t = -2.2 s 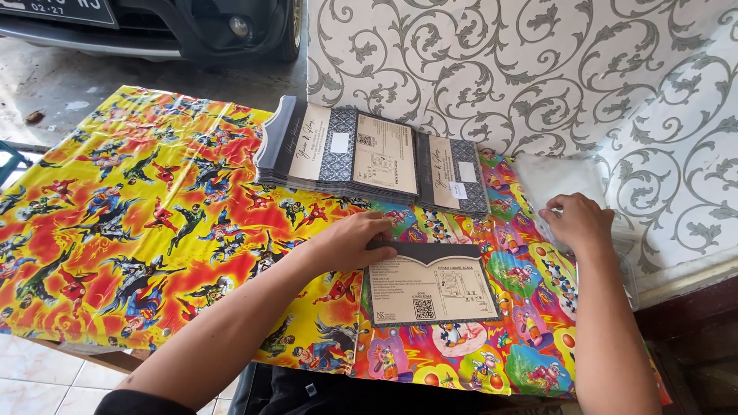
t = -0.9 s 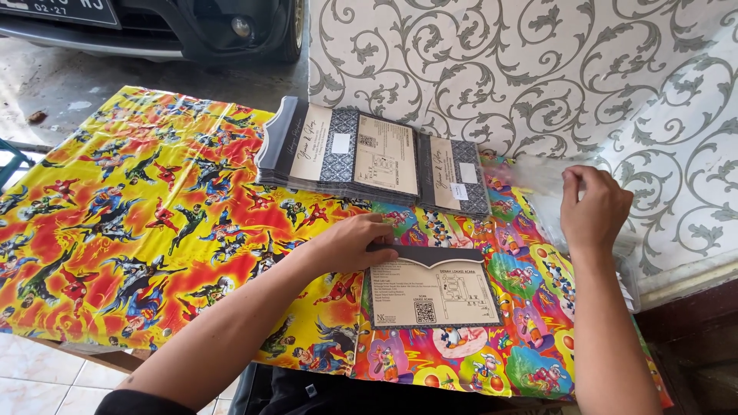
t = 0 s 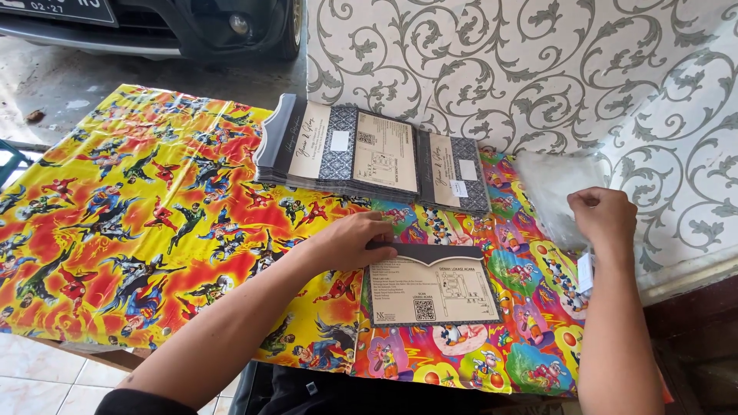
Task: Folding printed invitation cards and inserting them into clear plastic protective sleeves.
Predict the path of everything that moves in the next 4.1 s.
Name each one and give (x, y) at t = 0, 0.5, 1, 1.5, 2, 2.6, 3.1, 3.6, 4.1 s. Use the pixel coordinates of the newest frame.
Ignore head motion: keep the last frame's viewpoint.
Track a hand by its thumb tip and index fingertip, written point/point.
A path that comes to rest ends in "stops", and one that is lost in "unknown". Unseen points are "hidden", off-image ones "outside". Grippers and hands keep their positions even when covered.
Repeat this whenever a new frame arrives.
clear plastic sleeve: (562, 205) (556, 187) (401, 220) (412, 220) (409, 218) (402, 219) (396, 214) (385, 211) (372, 218)
left hand: (396, 252)/(387, 246) (397, 247)/(389, 245) (392, 220)/(379, 200) (375, 211)/(373, 199) (363, 197)/(367, 189) (362, 199)/(363, 187) (352, 189)/(352, 176) (342, 183)/(340, 164) (391, 245)/(399, 231)
right hand: (573, 197)/(571, 201) (531, 180)/(533, 176) (448, 267)/(402, 243) (543, 199)/(558, 215) (560, 192)/(582, 226) (429, 276)/(427, 258) (436, 253)/(430, 244) (438, 243)/(440, 239) (424, 247)/(422, 236)

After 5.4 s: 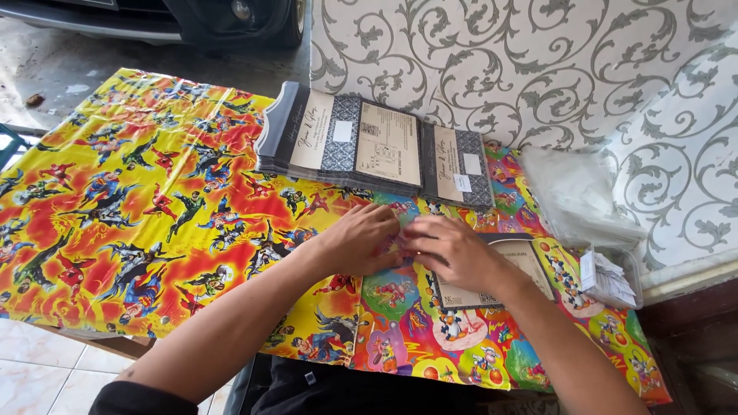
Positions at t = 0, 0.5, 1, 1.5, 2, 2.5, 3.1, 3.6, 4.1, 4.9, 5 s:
grey and cream invitation card: (490, 272) (490, 272) (490, 272) (490, 272) (490, 272) (490, 272) (489, 272) (488, 272) (492, 263) (480, 283) (480, 283)
left hand: (404, 260)/(394, 239) (395, 259)/(380, 233) (391, 253)/(385, 238) (399, 252)/(399, 230) (392, 241)/(392, 220) (383, 243)/(373, 218) (387, 254)/(395, 240) (395, 248)/(399, 232) (392, 249)/(390, 241) (392, 249)/(410, 240) (392, 245)/(405, 237)
right hand: (413, 258)/(407, 250) (411, 257)/(408, 251) (406, 267)/(405, 258) (409, 264)/(409, 256) (425, 255)/(422, 244) (419, 271)/(413, 257) (448, 243)/(447, 230) (460, 243)/(462, 236) (472, 224)/(470, 221) (419, 256)/(412, 259) (426, 257)/(421, 260)

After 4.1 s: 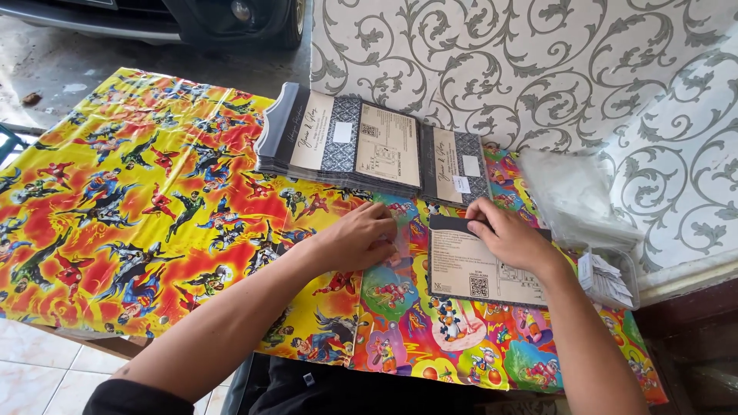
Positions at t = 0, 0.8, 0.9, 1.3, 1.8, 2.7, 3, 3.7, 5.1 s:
grey and cream invitation card: (491, 264) (481, 284) (481, 284) (481, 284) (481, 284) (481, 284) (493, 285) (487, 275) (468, 297)
left hand: (392, 250)/(390, 242) (391, 250)/(409, 241) (391, 246)/(404, 238) (394, 245)/(396, 234) (400, 263)/(406, 260) (401, 271)/(415, 254) (410, 266)/(413, 256) (401, 285)/(408, 251) (399, 306)/(408, 255)
right hand: (471, 225)/(469, 222) (419, 257)/(412, 260) (426, 258)/(421, 261) (433, 262)/(429, 263) (428, 256)/(407, 245) (431, 250)/(428, 248) (437, 252)/(431, 254) (458, 240)/(450, 231) (437, 255)/(429, 257)

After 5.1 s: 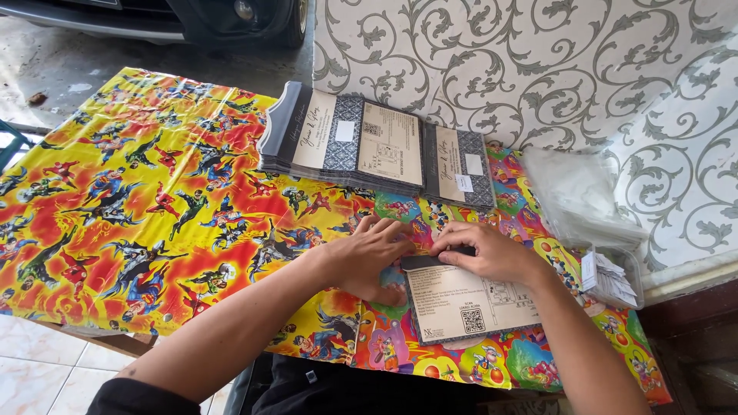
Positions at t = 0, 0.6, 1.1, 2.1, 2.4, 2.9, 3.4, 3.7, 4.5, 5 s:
grey and cream invitation card: (470, 295) (468, 296) (469, 297) (465, 285) (457, 284) (441, 275) (432, 270) (427, 262) (405, 258) (386, 254)
left hand: (401, 304)/(410, 254) (402, 309)/(411, 256) (403, 307)/(410, 255) (405, 311)/(410, 245) (407, 318)/(411, 244) (411, 285)/(409, 225) (399, 289)/(407, 238) stops
right hand: (440, 254)/(432, 255) (437, 253)/(431, 254) (437, 254)/(430, 254) (445, 238)/(436, 237) (441, 235)/(435, 234) (455, 241)/(452, 228) (440, 275)/(443, 240) (430, 274)/(435, 231) (433, 277)/(436, 233) (439, 274)/(439, 236)

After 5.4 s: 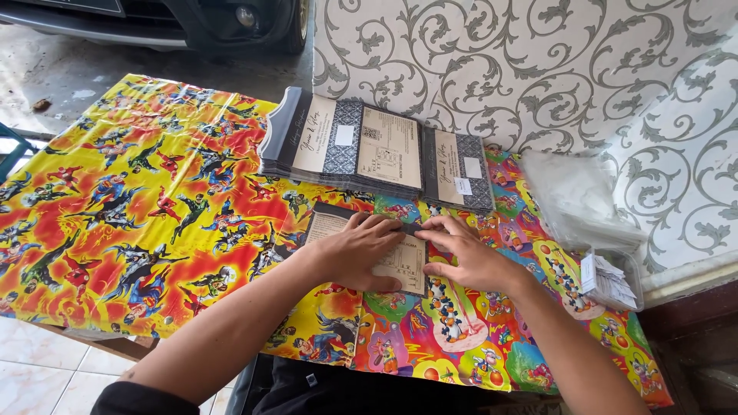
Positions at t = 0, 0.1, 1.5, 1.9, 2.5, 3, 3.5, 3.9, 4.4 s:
grey and cream invitation card: (366, 250) (364, 250) (347, 247) (349, 247) (351, 249) (369, 227) (359, 240) (359, 245) (357, 249)
clear plastic sleeve: (360, 249) (359, 249) (350, 247) (352, 247) (355, 249) (373, 227) (363, 241) (362, 245) (361, 249)
left hand: (402, 288)/(404, 237) (401, 287)/(404, 237) (405, 288)/(405, 238) (415, 269)/(404, 232) (399, 249)/(397, 207) (440, 258)/(448, 250) (436, 287)/(421, 230) (404, 283)/(405, 216) (404, 281)/(405, 215)
right hand: (420, 269)/(416, 237) (419, 268)/(415, 236) (418, 262)/(416, 243) (414, 255)/(415, 237) (420, 242)/(415, 214) (436, 232)/(437, 225) (428, 255)/(425, 254) (534, 228)/(540, 215) (598, 273)/(598, 270)

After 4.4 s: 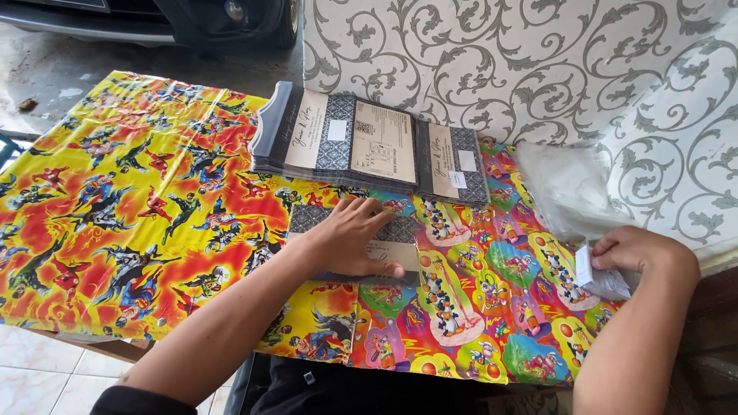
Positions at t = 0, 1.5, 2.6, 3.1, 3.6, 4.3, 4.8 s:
small white paper slip: hidden (616, 258) (439, 241) (425, 241) (414, 247) (396, 258) (391, 240)
left hand: (400, 277)/(400, 210) (395, 253)/(394, 214) (399, 250)/(390, 219) (399, 248)/(388, 217) (399, 244)/(388, 216) (401, 240)/(389, 216) (371, 214)/(361, 210)
right hand: (593, 263)/(593, 261) (615, 266)/(617, 249) (443, 243)/(437, 234) (429, 238)/(421, 232) (427, 254)/(412, 248) (426, 266)/(407, 262) (433, 249)/(407, 231)

